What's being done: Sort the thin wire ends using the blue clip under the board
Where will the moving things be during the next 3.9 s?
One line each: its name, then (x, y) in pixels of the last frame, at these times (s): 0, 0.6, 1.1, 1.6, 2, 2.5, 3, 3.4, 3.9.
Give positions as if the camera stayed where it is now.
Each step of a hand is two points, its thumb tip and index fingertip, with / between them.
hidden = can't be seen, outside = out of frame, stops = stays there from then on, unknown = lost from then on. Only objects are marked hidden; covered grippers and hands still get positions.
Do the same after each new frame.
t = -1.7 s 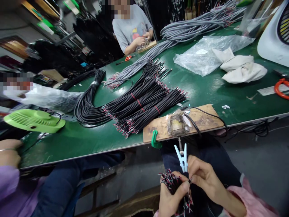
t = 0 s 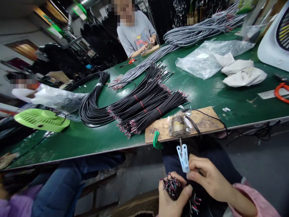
bundle of black cables with thin colored wire ends: (173, 186) (171, 188) (174, 189) (173, 186) (174, 190) (164, 194) (167, 182) (173, 184) (178, 183)
left hand: (190, 185)/(185, 187) (186, 188)/(184, 190) (189, 181)/(187, 186) (186, 184)/(183, 182) (191, 186)/(190, 188) (185, 184)/(183, 186) (185, 175)/(185, 179) (186, 183)/(183, 181) (190, 184)/(182, 182)
right hand: (185, 173)/(188, 182) (190, 177)/(185, 181) (190, 173)/(188, 180) (187, 175)/(188, 181) (189, 178)/(192, 183) (181, 147)/(178, 160) (189, 143)/(177, 156) (187, 167)/(189, 170) (186, 176)/(188, 186)

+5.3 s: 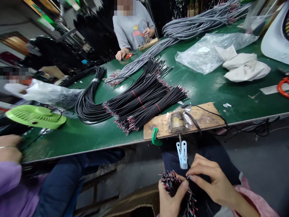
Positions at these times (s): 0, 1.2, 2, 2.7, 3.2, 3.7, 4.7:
left hand: (185, 179)/(183, 185) (190, 187)/(187, 189) unknown
right hand: (190, 176)/(186, 179) (192, 184)/(193, 189) (183, 144)/(177, 155) (185, 177)/(185, 181) (187, 174)/(187, 179) (192, 172)/(189, 173) (191, 169)/(187, 170)

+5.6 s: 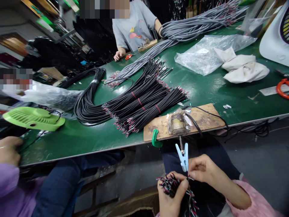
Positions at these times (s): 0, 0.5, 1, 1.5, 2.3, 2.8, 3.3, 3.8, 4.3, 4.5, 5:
bundle of black cables with thin colored wire ends: (172, 184) (173, 185) (166, 187) (168, 180) (176, 182) (174, 186) (174, 185) (172, 182) (170, 180) (172, 180) (167, 191)
left hand: (185, 179)/(186, 184) (188, 183)/(187, 186) (187, 180)/(184, 181) (186, 173)/(186, 178) (189, 180)/(179, 177) (185, 182)/(179, 183) (186, 182)/(184, 189) (186, 181)/(184, 187) (182, 177)/(180, 181) (184, 176)/(182, 180) (187, 187)/(184, 187)
right hand: (188, 176)/(188, 178) (189, 179)/(190, 183) (184, 143)/(173, 151) (189, 140)/(177, 150) (185, 173)/(186, 182) (190, 176)/(189, 182) (188, 174)/(188, 184) (188, 173)/(186, 179) (187, 175)/(187, 179) (184, 172)/(187, 179) (180, 149)/(184, 157)

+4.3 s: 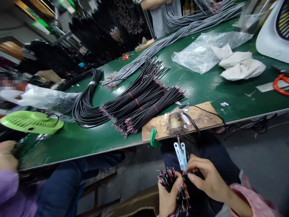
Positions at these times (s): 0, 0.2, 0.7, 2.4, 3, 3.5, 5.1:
bundle of black cables with thin colored wire ends: (169, 180) (171, 179) (165, 191) (167, 182) (166, 184) (167, 184) (175, 183)
left hand: (181, 176)/(180, 180) (183, 175)/(181, 179) (186, 186)/(182, 185) unknown
right hand: (187, 174)/(186, 178) (183, 171)/(186, 178) (178, 148)/(182, 155) (185, 179)/(185, 180) (180, 142)/(176, 157) (187, 144)/(182, 156) (185, 178)/(185, 179)

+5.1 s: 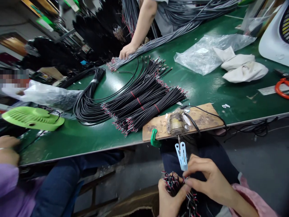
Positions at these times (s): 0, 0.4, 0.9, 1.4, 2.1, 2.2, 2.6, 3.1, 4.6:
bundle of black cables with thin colored wire ends: (174, 183) (171, 181) (165, 187) (171, 186) (178, 186) (174, 186) (171, 184) (172, 183) (176, 181)
left hand: (186, 183)/(175, 182) (183, 179)/(179, 181) (186, 183)/(182, 184) unknown
right hand: (184, 179)/(185, 180) (186, 173)/(187, 181) (183, 146)/(175, 156) (188, 143)/(179, 154) (188, 172)/(191, 179) (190, 172)/(193, 178) (190, 175)/(186, 177) (191, 173)/(189, 180) (184, 175)/(186, 178)

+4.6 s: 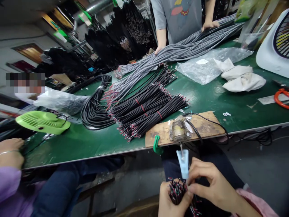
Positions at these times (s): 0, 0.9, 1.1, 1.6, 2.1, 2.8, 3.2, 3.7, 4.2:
bundle of black cables with thin colored wire ends: (178, 190) (171, 192) (171, 191) (176, 194) (166, 190) (170, 192) (173, 192) (174, 195) (174, 195)
right hand: (187, 184)/(189, 187) (191, 183)/(190, 190) (189, 186)/(188, 185) (196, 187)/(193, 192) (185, 152)/(177, 163) (187, 168)/(186, 172) (187, 177)/(191, 186) (192, 191)/(185, 180) (194, 182)/(189, 182)

